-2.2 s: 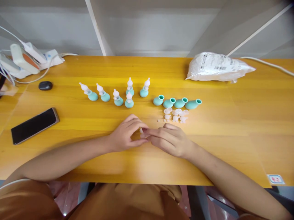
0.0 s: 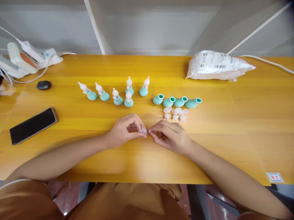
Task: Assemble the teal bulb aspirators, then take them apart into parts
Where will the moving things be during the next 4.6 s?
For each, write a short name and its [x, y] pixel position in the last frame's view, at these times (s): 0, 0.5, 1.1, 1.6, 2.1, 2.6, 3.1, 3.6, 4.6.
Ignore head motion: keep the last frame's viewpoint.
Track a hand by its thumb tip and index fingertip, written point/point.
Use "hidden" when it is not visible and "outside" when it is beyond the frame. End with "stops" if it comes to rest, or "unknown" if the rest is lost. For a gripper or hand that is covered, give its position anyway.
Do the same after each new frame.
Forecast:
left hand: [147, 138]/[139, 133] [149, 140]/[144, 136] [147, 139]/[150, 136] [147, 137]/[150, 135] [147, 138]/[148, 136] [147, 139]/[148, 136] [147, 139]/[148, 136] [147, 134]/[146, 132] [148, 139]/[149, 137]
right hand: [151, 132]/[149, 132] [150, 136]/[146, 132] [152, 134]/[145, 129] [155, 135]/[145, 132] [149, 135]/[148, 132] [150, 134]/[147, 131] [153, 134]/[150, 132] [152, 134]/[147, 125] [151, 135]/[148, 133]

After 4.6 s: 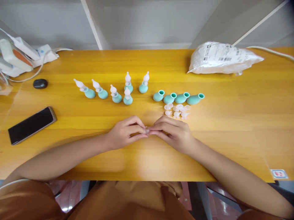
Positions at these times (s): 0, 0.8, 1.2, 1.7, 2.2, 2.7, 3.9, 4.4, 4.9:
clear plastic connector: [147, 131] [146, 128] [147, 129] [147, 131] [146, 131] [146, 130] [149, 128] [158, 119] [156, 122]
white nozzle tip: hidden hidden hidden hidden hidden hidden hidden [143, 127] [141, 122]
left hand: [148, 137]/[149, 135] [147, 135]/[147, 132] [148, 136]/[147, 133] [147, 138]/[148, 135] [148, 139]/[148, 135] [147, 138]/[147, 134] [146, 133]/[149, 131] [146, 128]/[145, 123] [141, 124]/[145, 123]
right hand: [151, 133]/[148, 131] [151, 132]/[146, 127] [151, 130]/[148, 128] [152, 132]/[147, 132] [151, 133]/[147, 132] [150, 134]/[147, 129] [148, 134]/[144, 122] [158, 122]/[153, 112] [153, 125]/[149, 119]

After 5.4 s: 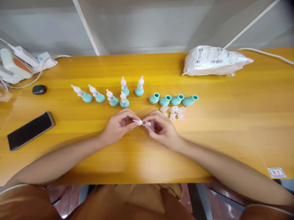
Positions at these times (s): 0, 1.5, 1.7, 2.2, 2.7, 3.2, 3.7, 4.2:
clear plastic connector: [146, 123] [148, 127] [148, 127] [147, 129] [147, 130] [146, 130] [148, 131] [147, 136]
white nozzle tip: [138, 122] [141, 126] [141, 126] [141, 129] [141, 131] [140, 130] [141, 131] [146, 142]
left hand: [140, 123]/[140, 121] [141, 128]/[135, 128] [140, 129]/[136, 129] [141, 132]/[137, 133] [141, 134]/[137, 136] [143, 133]/[136, 131] [142, 133]/[139, 137] [135, 134]/[140, 137]
right hand: [146, 127]/[144, 123] [146, 130]/[141, 126] [147, 130]/[140, 125] [145, 133]/[140, 129] [144, 135]/[140, 131] [145, 133]/[138, 129] [146, 134]/[143, 131] [143, 137]/[143, 139]

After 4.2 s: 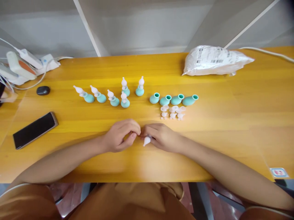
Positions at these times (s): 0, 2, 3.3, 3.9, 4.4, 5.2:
teal rubber bulb: [154, 98] [135, 133] [131, 133] [132, 135] [130, 133] [134, 138]
white nozzle tip: [147, 141] hidden hidden [151, 136] [150, 134] [151, 137]
left hand: [136, 133]/[140, 136] [138, 139]/[139, 130] [140, 139]/[140, 133] [140, 140]/[138, 136] [140, 139]/[138, 132] [142, 143]/[139, 137]

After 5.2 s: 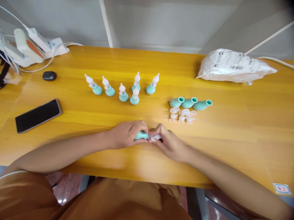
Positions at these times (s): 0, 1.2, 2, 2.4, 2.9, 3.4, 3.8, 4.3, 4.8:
teal rubber bulb: [141, 136] [143, 134] [140, 129] [164, 116] [151, 105] [149, 103] stops
clear plastic connector: [152, 137] [152, 136] [152, 126] [176, 117] [154, 100] [151, 98] stops
white nozzle tip: [158, 137] hidden [159, 125] [189, 117] [157, 95] stops
left hand: [149, 142]/[146, 135] [143, 139]/[150, 132] [145, 134]/[144, 127] [144, 135]/[147, 127] [141, 134]/[143, 135] stops
right hand: [150, 140]/[152, 138] [150, 136]/[153, 138] [157, 129]/[157, 123] [176, 120]/[178, 114] [155, 99]/[156, 98] [151, 95]/[154, 95] [158, 92]/[161, 90] [188, 111]/[188, 113] [171, 115]/[180, 118]

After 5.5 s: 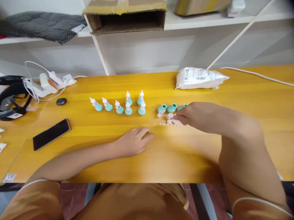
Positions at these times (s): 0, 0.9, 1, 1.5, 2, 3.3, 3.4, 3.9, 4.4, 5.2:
white nozzle tip: [170, 116] [165, 114] [154, 120] [132, 125] [131, 127] [131, 127] stops
left hand: [145, 143]/[153, 136] [145, 138]/[144, 137] [139, 137]/[136, 137] [126, 124]/[124, 124] [128, 126]/[126, 127] [130, 128]/[127, 127] stops
right hand: [172, 119]/[187, 124] [165, 114]/[180, 122] [155, 119]/[168, 126] [134, 122]/[138, 129] [134, 125]/[137, 131] [133, 125]/[135, 132] stops

